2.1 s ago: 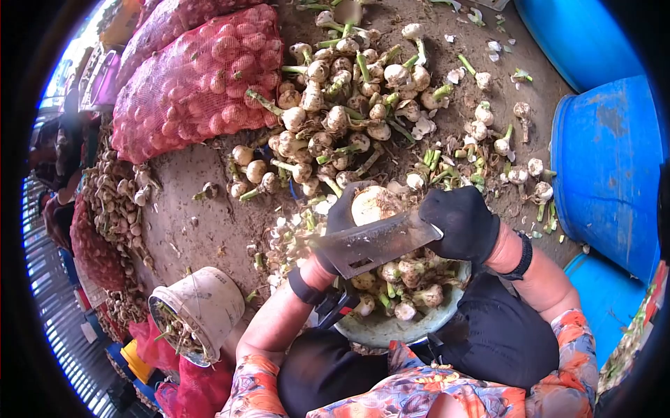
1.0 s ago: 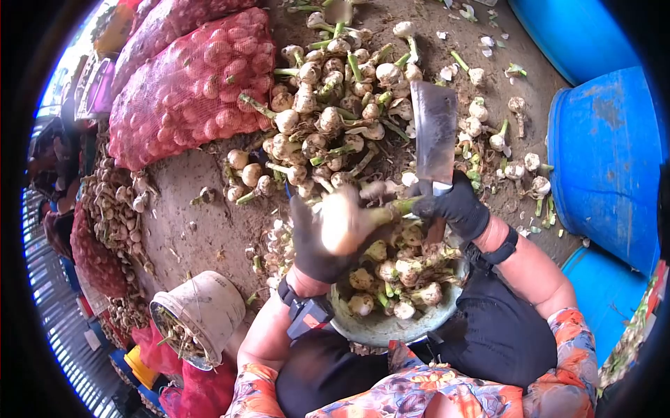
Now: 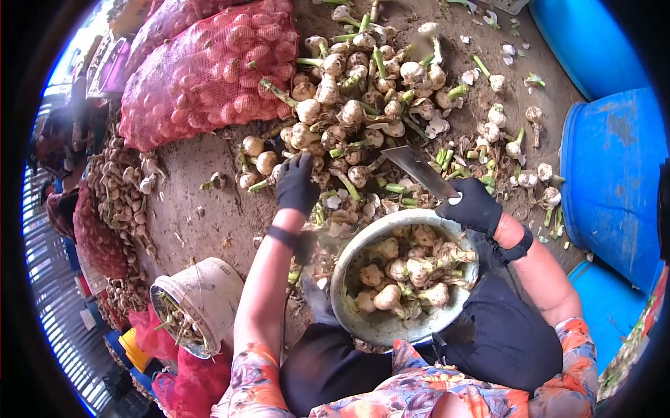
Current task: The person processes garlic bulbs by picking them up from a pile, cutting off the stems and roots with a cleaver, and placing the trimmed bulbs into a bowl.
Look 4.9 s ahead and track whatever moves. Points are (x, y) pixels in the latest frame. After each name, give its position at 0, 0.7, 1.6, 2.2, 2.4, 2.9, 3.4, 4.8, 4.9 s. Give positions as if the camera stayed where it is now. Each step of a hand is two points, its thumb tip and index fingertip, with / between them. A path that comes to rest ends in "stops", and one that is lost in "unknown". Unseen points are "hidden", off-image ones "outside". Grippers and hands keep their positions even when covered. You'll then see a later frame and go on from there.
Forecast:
steel cleaver: (421, 173) (420, 171) (414, 173) (380, 241) (390, 239) (420, 167) (413, 156) (369, 227) (368, 240)
garlic bulb with stem: (331, 178) (341, 190) (277, 212) (386, 205) (392, 211) (361, 194) (370, 239) hidden hidden
garlic bulb with stem: hidden (248, 181) (248, 181) (248, 181) (248, 181) (248, 181) (248, 181) (325, 199) (346, 205)
left hand: (315, 180)/(310, 159) (364, 189)/(342, 179) (286, 223)/(276, 201) (379, 205)/(400, 194) (401, 254)/(411, 234) (349, 206)/(380, 187) (379, 228)/(379, 221) (352, 223)/(333, 183) (371, 229)/(353, 189)
right hand: (442, 209)/(444, 202) (440, 199)/(450, 196) (434, 204)/(443, 198) (424, 235)/(427, 213) (425, 220)/(431, 205) (408, 224)/(406, 205) (420, 207)/(425, 197) (411, 226)/(418, 219) (411, 232)/(416, 221)

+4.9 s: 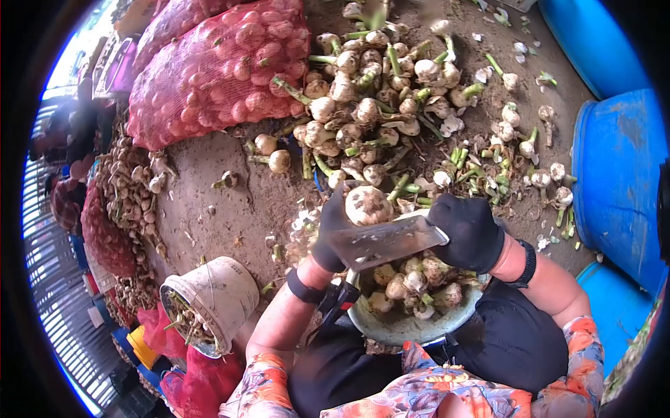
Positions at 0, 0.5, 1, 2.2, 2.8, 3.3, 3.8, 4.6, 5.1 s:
steel cleaver: (387, 241) (398, 250) (444, 159) (424, 181) (426, 204) (389, 255) (432, 190) (430, 155) (417, 185)
garlic bulb with stem: (367, 206) (397, 221) (373, 201) hidden hidden hidden hidden hidden hidden
garlic bulb with stem: hidden hidden hidden (299, 192) (275, 188) (388, 222) (386, 265) (410, 226) (396, 273)
left hand: (391, 231)/(372, 189) (412, 248)/(411, 226) (381, 210)/(387, 198) (306, 193)/(296, 169) (288, 195)/(278, 181) (405, 240)/(401, 215) (402, 277)/(413, 257) (407, 224)/(406, 205) (394, 273)/(400, 241)
right hand: (430, 233)/(436, 222) (435, 231)/(438, 221) (437, 213)/(442, 205) (441, 217)/(442, 209) (435, 217)/(441, 211) (437, 239)/(438, 229) (453, 202)/(460, 196) (422, 209)/(424, 204) (442, 212)/(446, 207)

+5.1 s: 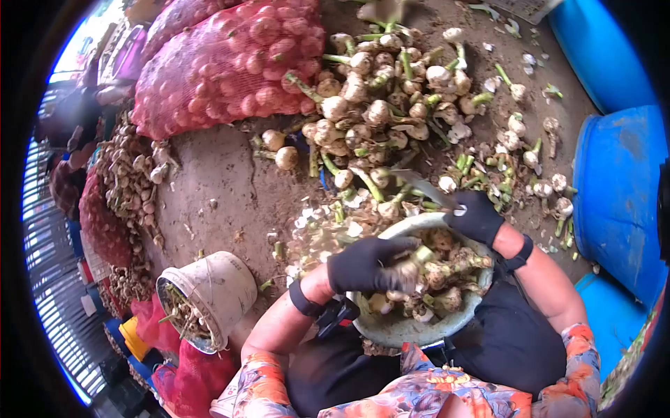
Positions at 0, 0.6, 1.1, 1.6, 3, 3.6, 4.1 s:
steel cleaver: (425, 188) (434, 181) (393, 242) (425, 196) (449, 156) (440, 181) (440, 181)
garlic bulb with stem: (286, 158) (292, 166) (395, 206) (404, 250) (402, 255) (396, 259) (396, 259)
garlic bulb with stem: (272, 140) (272, 140) (272, 140) (272, 140) (272, 140) (275, 142) (292, 188)
left hand: (402, 273)/(408, 242) (295, 173)/(281, 159) (419, 238)/(397, 191) (420, 276)/(421, 238) (418, 236)/(419, 232) (280, 144)/(274, 124) (303, 187)/(283, 178)
right hand: (448, 216)/(452, 212) (448, 215)/(453, 211) (439, 230)/(444, 219) (454, 210)/(456, 206) (452, 216)/(457, 205) stops

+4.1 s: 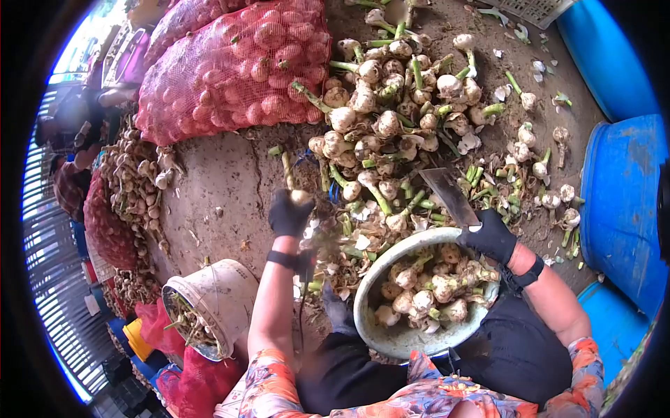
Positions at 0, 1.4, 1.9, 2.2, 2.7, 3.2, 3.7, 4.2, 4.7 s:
steel cleaver: (450, 196) (417, 277) (467, 188) (485, 181) (442, 231) (471, 204) (458, 230) (433, 256) (485, 184)
garlic bulb with stem: (299, 199) (423, 245) (410, 224) (412, 272) (424, 293) (410, 320) (410, 320) hidden hidden
garlic bulb with stem: (396, 223) (396, 223) (396, 223) (396, 223) (396, 223) (397, 220) (405, 204) (433, 239) (429, 225)
left hand: (311, 199)/(290, 190) (424, 284)/(436, 257) (365, 232)/(421, 201) (423, 265)/(428, 248) (436, 282)/(445, 274) (399, 221)/(409, 214) (429, 225)/(415, 195) (446, 290)/(450, 257) (434, 235)/(442, 232)
right hand: (460, 236)/(465, 233) (454, 258)/(458, 245) (455, 245)/(453, 233) (465, 247)/(467, 226) (468, 252)/(471, 244) (482, 244)/(485, 238) (480, 242)/(487, 237) (470, 248)/(473, 237) (467, 236)/(468, 219)

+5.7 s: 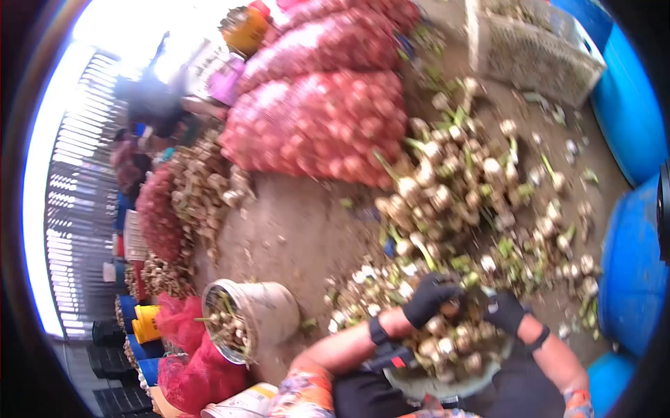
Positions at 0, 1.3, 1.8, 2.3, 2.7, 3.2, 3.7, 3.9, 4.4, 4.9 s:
steel cleaver: (478, 296) (465, 271) (448, 311) (500, 254) (515, 246) (465, 280) (483, 264) (485, 265) (485, 264) (471, 283)
garlic bulb with stem: (404, 248) (429, 272) (454, 289) (456, 287) (452, 296) (446, 301) hidden hidden hidden hidden
garlic bulb with stem: hidden hidden hidden hidden hidden hidden (402, 209) (399, 240) (397, 269) (406, 261)
left hand: (463, 303)/(462, 304) (442, 299)/(435, 256) (463, 309)/(470, 287) (467, 295)/(470, 289) (460, 286)/(468, 283) (459, 289)/(460, 288) (409, 214)/(399, 195) (406, 245)/(401, 229) (394, 267)/(390, 252) (416, 277)/(407, 248)
right hand: (480, 311)/(480, 301) (488, 291)/(492, 288) (475, 308)/(484, 297) (491, 288)/(497, 284) (488, 290)/(490, 281) (478, 303)/(480, 299) (485, 299)/(487, 291) stops

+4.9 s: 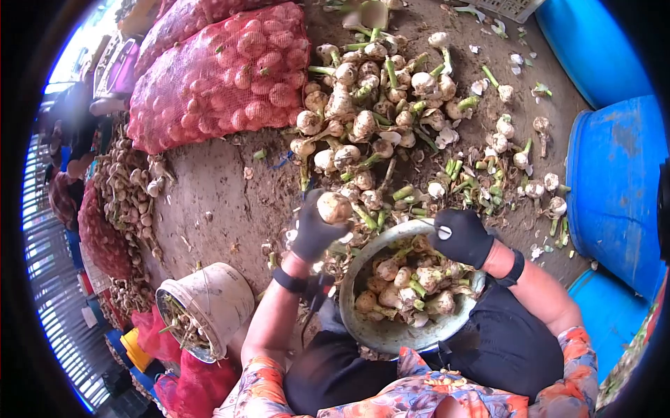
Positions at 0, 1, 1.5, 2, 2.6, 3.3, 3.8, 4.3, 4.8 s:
steel cleaver: (419, 220) (448, 164) (452, 178) (414, 226) (433, 189) (392, 205) (420, 182) (414, 208) (430, 168)
garlic bulb with stem: (334, 207) (382, 221) (400, 281) (390, 281) (416, 288) stops
garlic bulb with stem: (348, 178) (348, 178) (348, 178) (348, 178) (346, 187) (408, 227) (389, 224) (404, 258) (381, 209)
left hand: (349, 224)/(330, 192) (376, 240)/(396, 205) (407, 256)/(419, 260) (409, 272)/(417, 263) (352, 197)/(341, 191) (421, 240)/(413, 218) (410, 239)/(404, 219) (415, 276)/(414, 252) (404, 221)/(403, 198)
right hand: (434, 236)/(439, 230) (437, 211)/(440, 209) (435, 230)/(437, 219) (439, 250)/(441, 240) (444, 231)/(446, 219) (408, 247)/(428, 225) (436, 218)/(448, 212) (440, 222)/(444, 214) (423, 229)/(422, 211)

